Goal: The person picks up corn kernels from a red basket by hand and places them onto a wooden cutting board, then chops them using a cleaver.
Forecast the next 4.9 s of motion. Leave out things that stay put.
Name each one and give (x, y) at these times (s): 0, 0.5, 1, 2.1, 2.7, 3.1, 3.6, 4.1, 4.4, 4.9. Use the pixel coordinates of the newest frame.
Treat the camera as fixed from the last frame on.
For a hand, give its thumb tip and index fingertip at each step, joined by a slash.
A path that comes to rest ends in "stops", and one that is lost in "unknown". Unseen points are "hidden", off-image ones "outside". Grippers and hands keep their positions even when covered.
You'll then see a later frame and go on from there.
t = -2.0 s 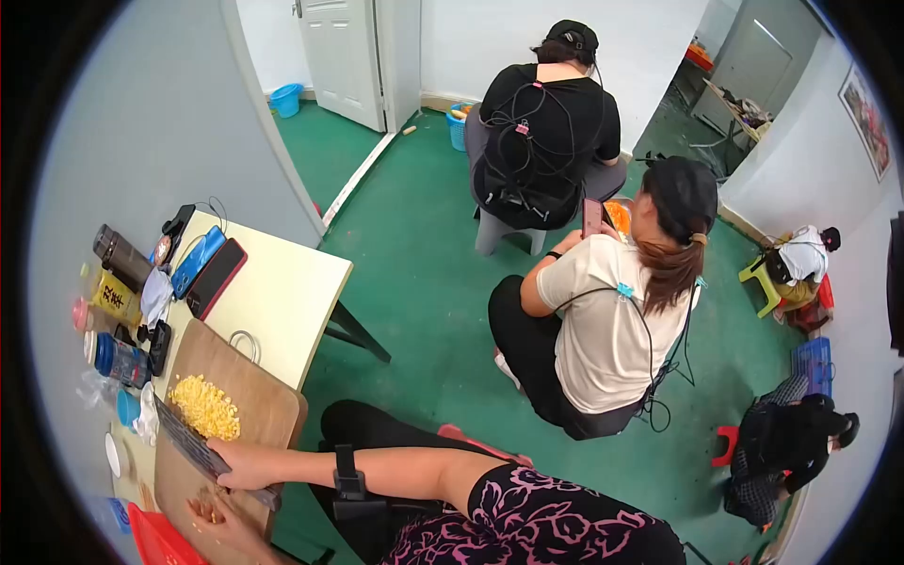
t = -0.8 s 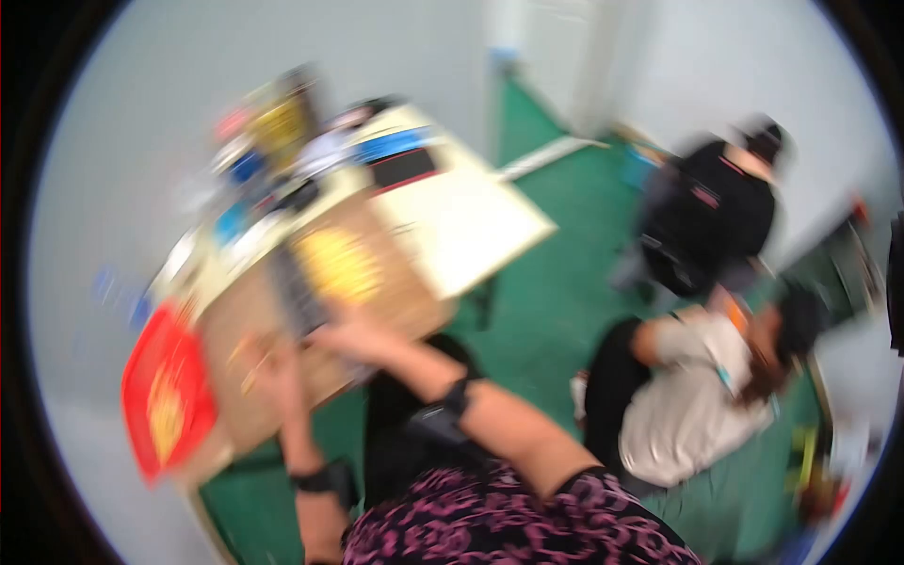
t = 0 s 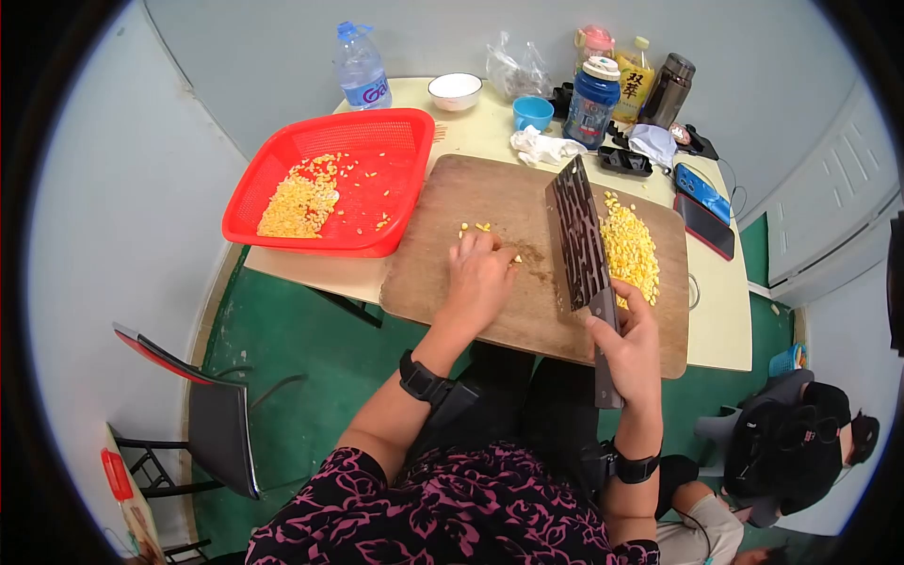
metal cleaver: (585, 257) (584, 258) (569, 261) (565, 268) (559, 265) (548, 260) (586, 248) (624, 261) (609, 263) (616, 265)
small bunch of yellow corn kernels: (494, 251) (502, 258) (528, 274) (534, 278) (534, 278) (532, 275) (535, 271) (488, 267) (491, 265) (492, 254)
left hand: (511, 270)/(511, 256) (505, 267)/(507, 257) (536, 281)/(536, 274) (539, 286)/(539, 278) (539, 284)/(538, 279) (534, 284)/(537, 279) (534, 272)/(540, 263) (464, 229)/(470, 214) (486, 233)/(501, 221) (479, 236)/(485, 228)
right hand: (588, 319)/(605, 281) (586, 331)/(603, 292) (574, 335)/(589, 295) (569, 343)/(585, 301) (564, 340)/(581, 298) (549, 323)/(563, 286) (584, 309)/(599, 275) (620, 319)/(638, 286) (612, 331)/(628, 296) (618, 331)/(635, 296)

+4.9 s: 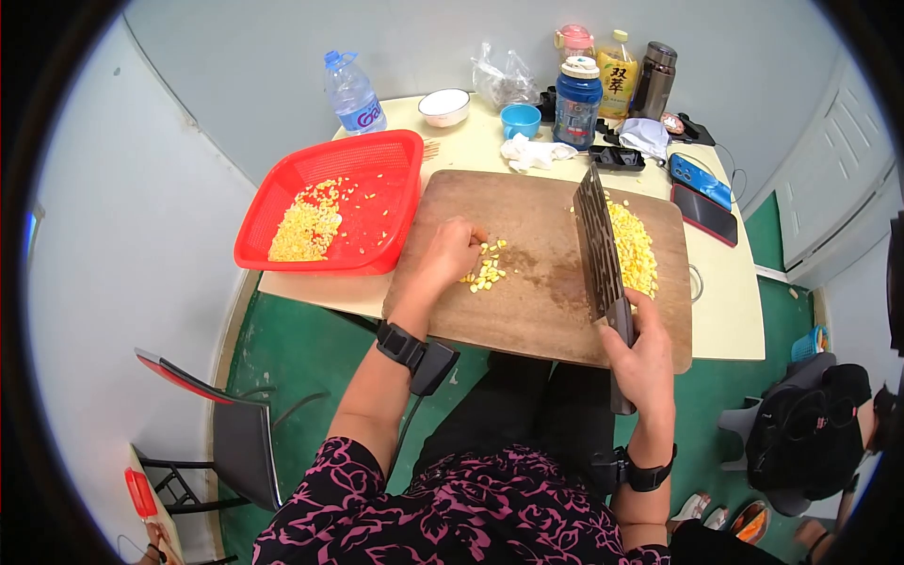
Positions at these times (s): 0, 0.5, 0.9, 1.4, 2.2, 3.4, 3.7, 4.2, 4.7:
metal cleaver: (602, 263) (602, 269) (590, 269) (566, 282) (556, 283) (615, 264) (584, 271) (592, 275) (572, 279)
small bunch of yellow corn kernels: (487, 263) (496, 273) (550, 290) (548, 294) (543, 294) (490, 266) (495, 265) (543, 288) (554, 297)
left hand: (473, 246)/(479, 238) (499, 247)/(502, 242) (551, 287)/(556, 281) (544, 298)/(546, 291) (542, 299)/(545, 290) (479, 264)/(475, 255) (501, 273)/(494, 264) (547, 289)/(546, 284) (548, 301)/(548, 293)
right hand: (608, 329)/(624, 292) (605, 329)/(623, 291) (594, 342)/(609, 303) (571, 355)/(588, 312) (563, 357)/(580, 313) (614, 325)/(630, 289) (596, 338)/(609, 301) (594, 337)/(610, 302) (581, 355)/(596, 313)

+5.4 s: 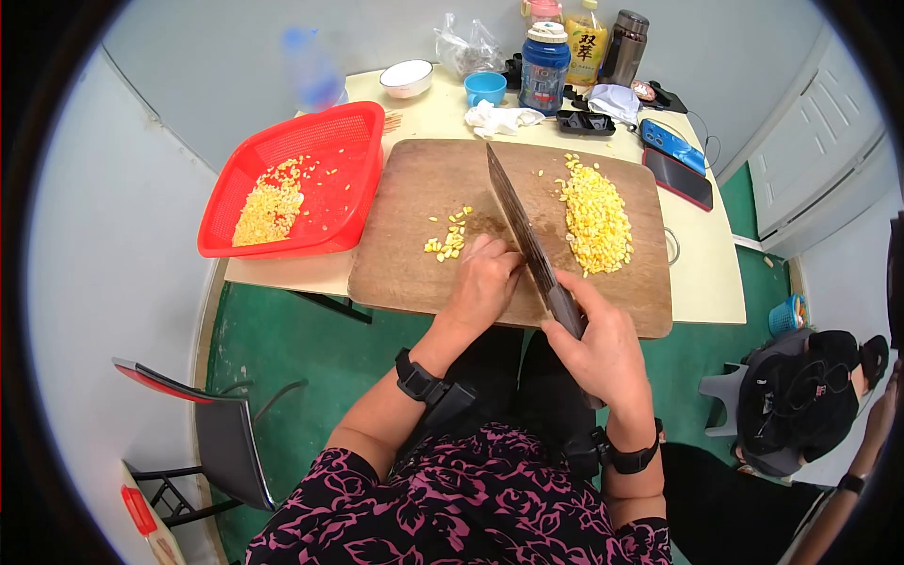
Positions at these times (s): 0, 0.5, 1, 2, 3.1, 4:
metal cleaver: (527, 246) (557, 218) (543, 237) (565, 237) (548, 238) (541, 243)
small bunch of yellow corn kernels: (517, 266) (517, 264) (454, 236) (482, 237) (529, 251) (520, 252)
left hand: (518, 268)/(520, 259) (519, 267)/(521, 259) (441, 233)/(441, 221) (477, 238)/(476, 234) (521, 257)/(522, 250) (518, 257)/(521, 251)
right hand: (551, 325)/(560, 276) (562, 277)/(577, 240) (558, 299)/(568, 256) (577, 306)/(590, 266) (559, 312)/(572, 269) (562, 317)/(572, 275)

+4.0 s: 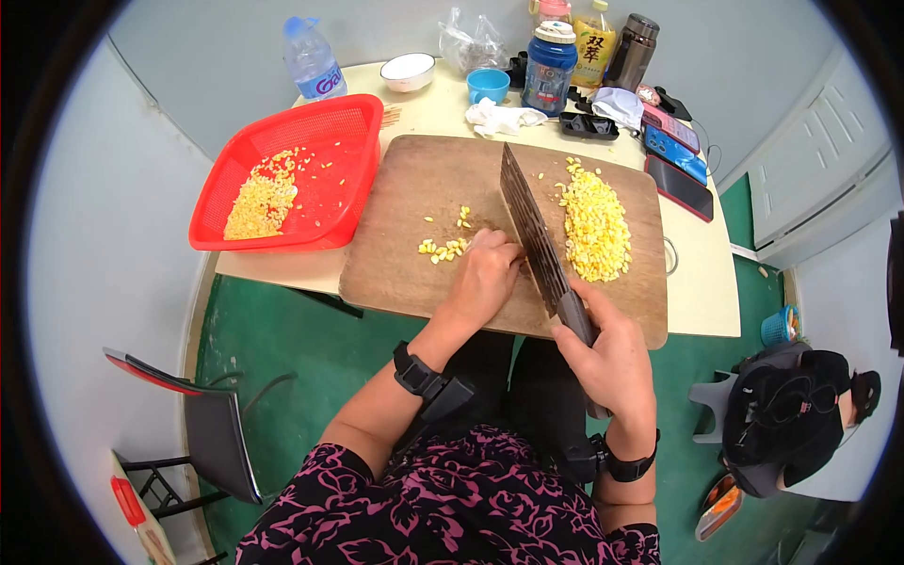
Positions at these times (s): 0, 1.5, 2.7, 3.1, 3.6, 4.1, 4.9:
metal cleaver: (540, 251) (592, 229) (549, 252) (536, 256) (509, 258) (505, 259) (496, 260)
small bunch of yellow corn kernels: (517, 257) (459, 243) (476, 241) (489, 240) (465, 244) (462, 245) (456, 246)
left hand: (515, 262)/(517, 256) (440, 216)/(444, 206) (477, 212)/(487, 204) (468, 231)/(476, 222) (456, 250)/(457, 238) (462, 250)/(460, 242) (446, 255)/(445, 250)
right hand: (559, 329)/(571, 286) (595, 295)/(611, 257) (563, 328)/(573, 283) (555, 334)/(567, 289) (534, 334)/(541, 290) (530, 334)/(537, 289) (516, 337)/(526, 293)

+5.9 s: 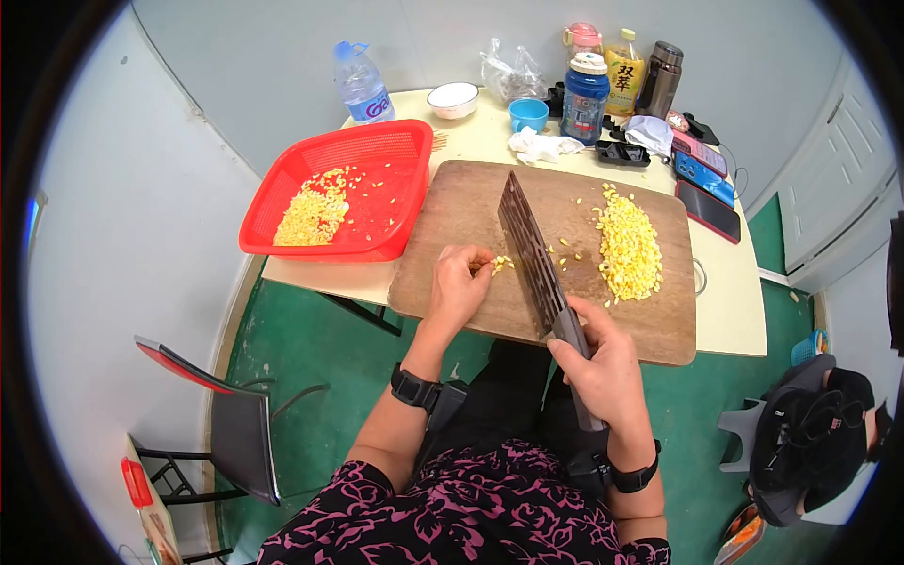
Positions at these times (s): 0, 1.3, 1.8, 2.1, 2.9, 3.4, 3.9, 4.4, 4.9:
metal cleaver: (538, 274) (615, 271) (590, 272) (580, 271) (577, 272) (584, 241) (586, 264) (592, 271) (592, 271)
small bunch of yellow corn kernels: (500, 263) (510, 264) (560, 277) (559, 279) (555, 279) (553, 281) (493, 265) (495, 261) (554, 277)
left hand: (490, 266)/(488, 258) (516, 263)/(516, 257) (557, 281)/(555, 273) (554, 283)/(555, 276) (553, 284)/(557, 276) (552, 281)/(557, 275) (483, 250)/(483, 242) (498, 259)/(498, 256) (553, 275)/(554, 268)
right hand: (554, 343)/(564, 304) (622, 325)/(633, 293) (599, 340)/(611, 303) (592, 342)/(606, 302) (593, 340)/(603, 303) (593, 300)/(607, 265) (598, 319)/(608, 283) (604, 332)/(617, 296) (602, 336)/(616, 299)

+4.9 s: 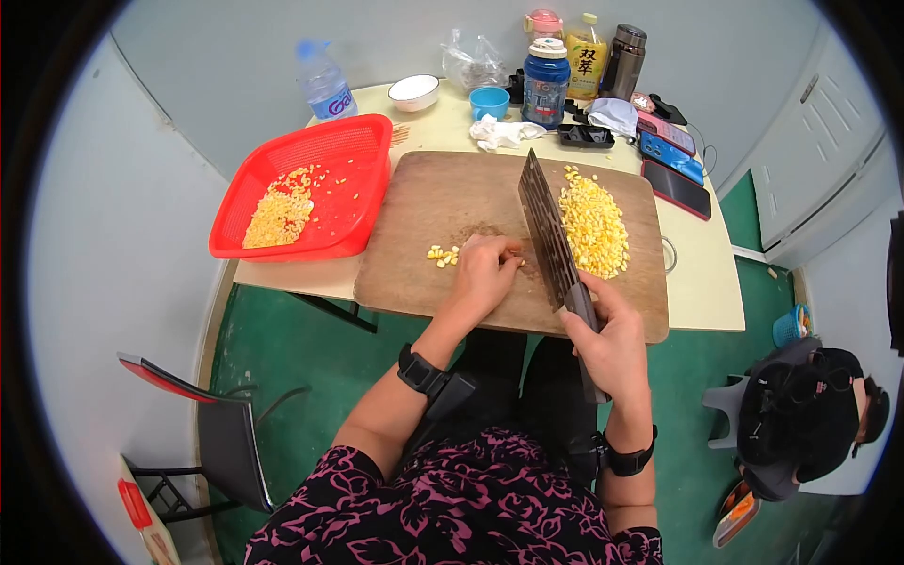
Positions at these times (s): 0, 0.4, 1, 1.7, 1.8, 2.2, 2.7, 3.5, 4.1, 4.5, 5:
metal cleaver: (552, 251) (536, 256) (533, 259) (569, 224) (562, 228) (570, 242) (566, 250) (563, 251) (515, 262) (507, 262) (505, 258)
small bunch of yellow corn kernels: (517, 261) (516, 265) (515, 265) (516, 261) (438, 253) (455, 252) (498, 250) (496, 251) (496, 259) stops
left hand: (515, 259)/(516, 251) (515, 268)/(515, 262) (512, 266)/(516, 261) (511, 259)/(514, 253) (498, 249)/(504, 241) (447, 243)/(446, 235) (494, 249)/(497, 239) (490, 257)/(488, 254) (498, 269)/(497, 264) stops
right hand: (566, 317)/(579, 279) (551, 326)/(565, 285) (554, 330)/(565, 289) (573, 283)/(588, 249) (571, 288)/(582, 254) (575, 299)/(593, 261) (580, 312)/(592, 278) (573, 314)/(586, 277) (536, 331)/(546, 289) (537, 331)/(544, 289) (547, 323)/(546, 279)

